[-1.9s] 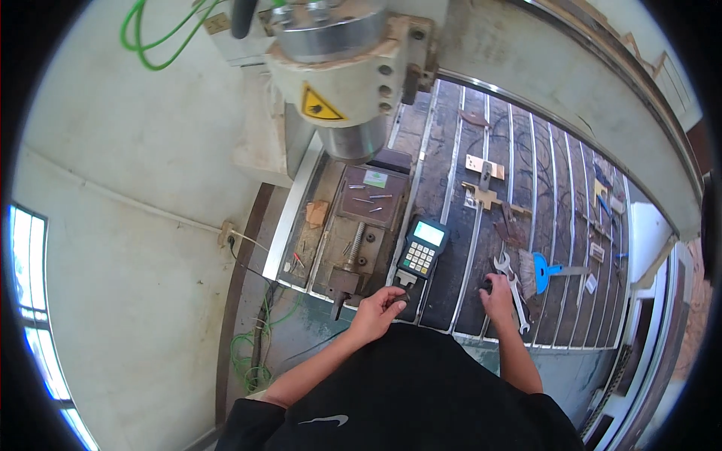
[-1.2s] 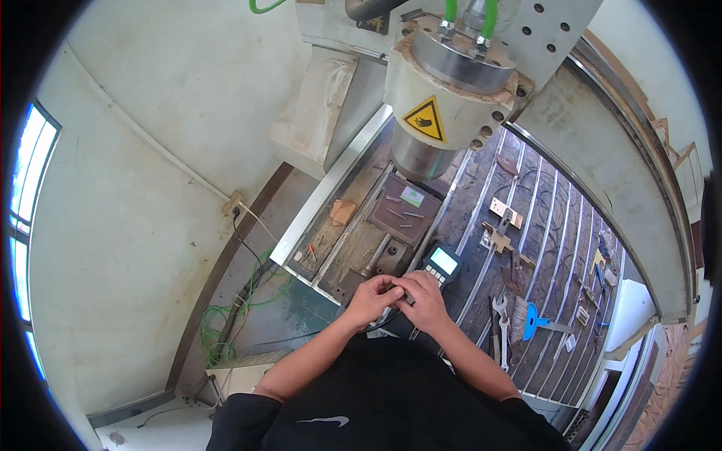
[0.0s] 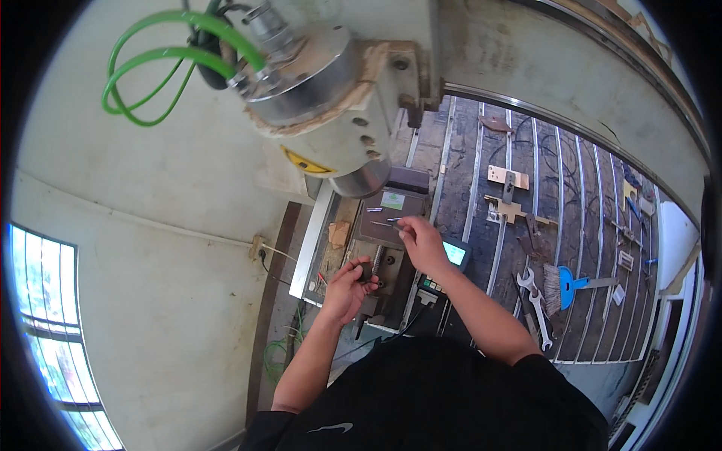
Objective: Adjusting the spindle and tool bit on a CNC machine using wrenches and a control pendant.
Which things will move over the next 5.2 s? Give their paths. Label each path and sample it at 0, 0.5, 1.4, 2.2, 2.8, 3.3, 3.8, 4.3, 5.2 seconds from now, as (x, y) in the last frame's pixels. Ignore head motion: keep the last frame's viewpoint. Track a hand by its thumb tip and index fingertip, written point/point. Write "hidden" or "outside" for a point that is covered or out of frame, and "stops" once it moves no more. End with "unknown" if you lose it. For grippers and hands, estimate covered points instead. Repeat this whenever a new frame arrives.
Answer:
black collet nut: (364, 272) (356, 263) (359, 214) (356, 196) stops
small metal tool bit: (394, 220) (376, 210) hidden hidden hidden hidden hidden hidden hidden
left hand: (360, 266)/(368, 258) (346, 247)/(365, 252) (350, 214)/(347, 204) (354, 202)/(345, 189) (358, 189)/(346, 158) (361, 190)/(353, 147) (346, 190)/(335, 155) (358, 204)/(345, 186) (360, 195)/(344, 150)
right hand: (403, 231)/(405, 228) (387, 226)/(387, 215) (356, 227)/(363, 207) (353, 207)/(357, 187) (351, 206)/(355, 188) (355, 207)/(349, 189) (353, 210)/(340, 194) (362, 201)/(349, 183) (358, 174)/(354, 203)

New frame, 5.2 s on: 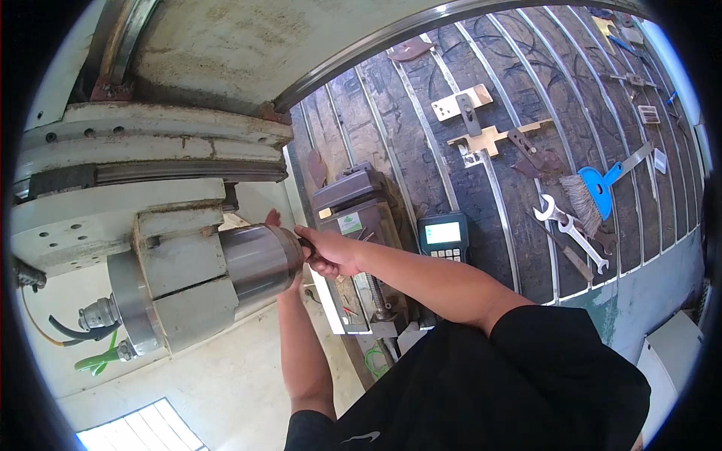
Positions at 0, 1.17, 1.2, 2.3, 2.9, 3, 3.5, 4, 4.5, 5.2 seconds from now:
small metal tool bit: hidden hidden hidden hidden hidden hidden (338, 245) (328, 250) (312, 255) hidden
left hand: (312, 245)/(270, 217) (293, 269)/(278, 256) (296, 270)/(282, 257) (305, 254)/(299, 244) (312, 244)/(306, 235) (314, 246)/(309, 237) (340, 252)/(332, 244) (325, 253)/(322, 255) (311, 266)/(299, 258) (303, 251)/(289, 247)
right hand: (299, 227)/(312, 257) (296, 229)/(312, 260) (295, 229)/(312, 260) (309, 227)/(296, 243) (361, 221)/(360, 219) (369, 222)/(368, 221) (350, 240)/(349, 236) (333, 247)/(333, 246) (319, 240)/(316, 243) (311, 241)/(302, 242)

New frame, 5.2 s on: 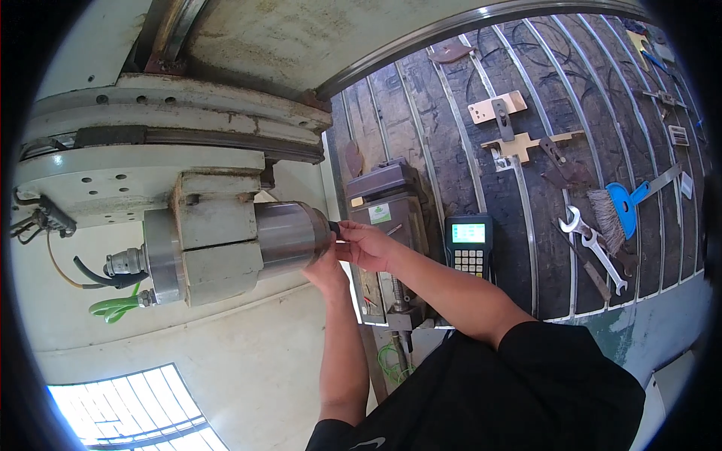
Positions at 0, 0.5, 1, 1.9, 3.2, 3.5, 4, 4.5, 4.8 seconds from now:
black collet nut: (334, 230) (340, 229) (328, 232) (307, 237) (329, 231) (325, 231) (311, 234) (318, 234) (324, 231)
shiny silver open-end wrench: (604, 260) (604, 260) (604, 260) (604, 260) (360, 311) (328, 295) (315, 294) stops
left hand: (334, 234)/(320, 228) (337, 230)/(329, 227) (336, 228)/(321, 226) (560, 264)/(571, 252) (369, 319)/(371, 317) (326, 294)/(334, 293) (305, 284)/(316, 289) (307, 283)/(318, 291) (311, 283)/(320, 290)
right hand: (342, 225)/(333, 225) (346, 224)/(336, 224) (344, 209)/(327, 214) (328, 221)/(323, 217) (332, 232)/(329, 231) (332, 231)/(327, 229) (325, 236)/(322, 230) (329, 231)/(320, 217) (330, 251)/(315, 225)

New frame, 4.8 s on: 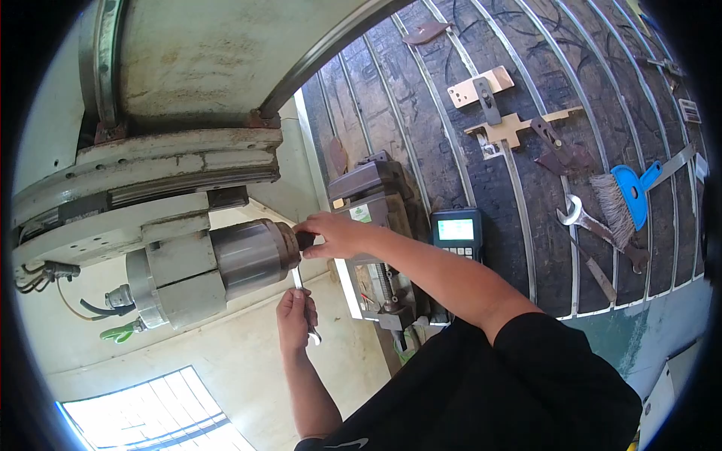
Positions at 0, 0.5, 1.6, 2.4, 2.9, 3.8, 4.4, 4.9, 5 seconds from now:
shiny silver open-end wrench: (302, 300) (311, 299) (317, 320) (308, 299) (312, 269) (358, 291) (332, 284) (313, 278) (306, 280)
left hand: (297, 290)/(308, 295) (305, 289)/(317, 295) (299, 323)/(311, 321) (303, 283)/(314, 285) (312, 264)/(319, 270) (331, 250)/(345, 253) (310, 240)/(307, 235) (317, 253)/(316, 249) (313, 255)/(314, 254)
right hand: (311, 258)/(296, 233) (308, 255)/(306, 231) (303, 256)/(300, 231) (313, 250)/(304, 227) (333, 230)/(325, 218) (335, 213)/(336, 195) (337, 224)/(324, 202) (325, 226)/(320, 201) (325, 224)/(317, 199)

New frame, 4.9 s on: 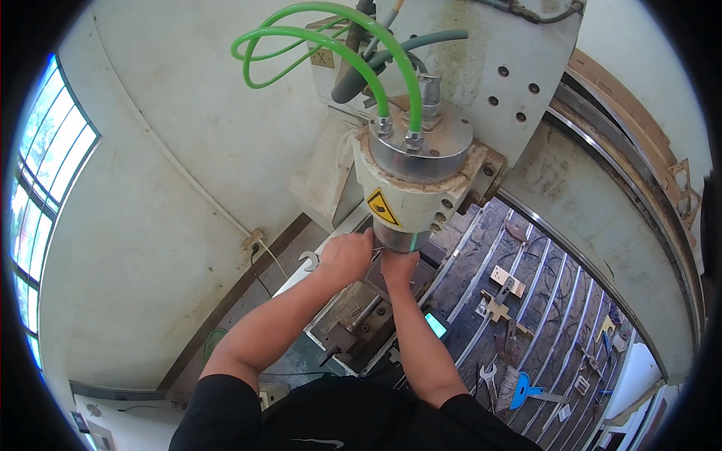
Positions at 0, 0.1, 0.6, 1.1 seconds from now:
shiny silver open-end wrench: (341, 256) (338, 252) (337, 227) (361, 312)
left hand: (365, 249)/(360, 243) (365, 246)/(359, 245) (360, 234)/(357, 231) (366, 314)/(367, 314)
right hand: (380, 240)/(396, 225) (381, 239)/(397, 223) (381, 241)/(396, 221) (390, 336)/(402, 319)

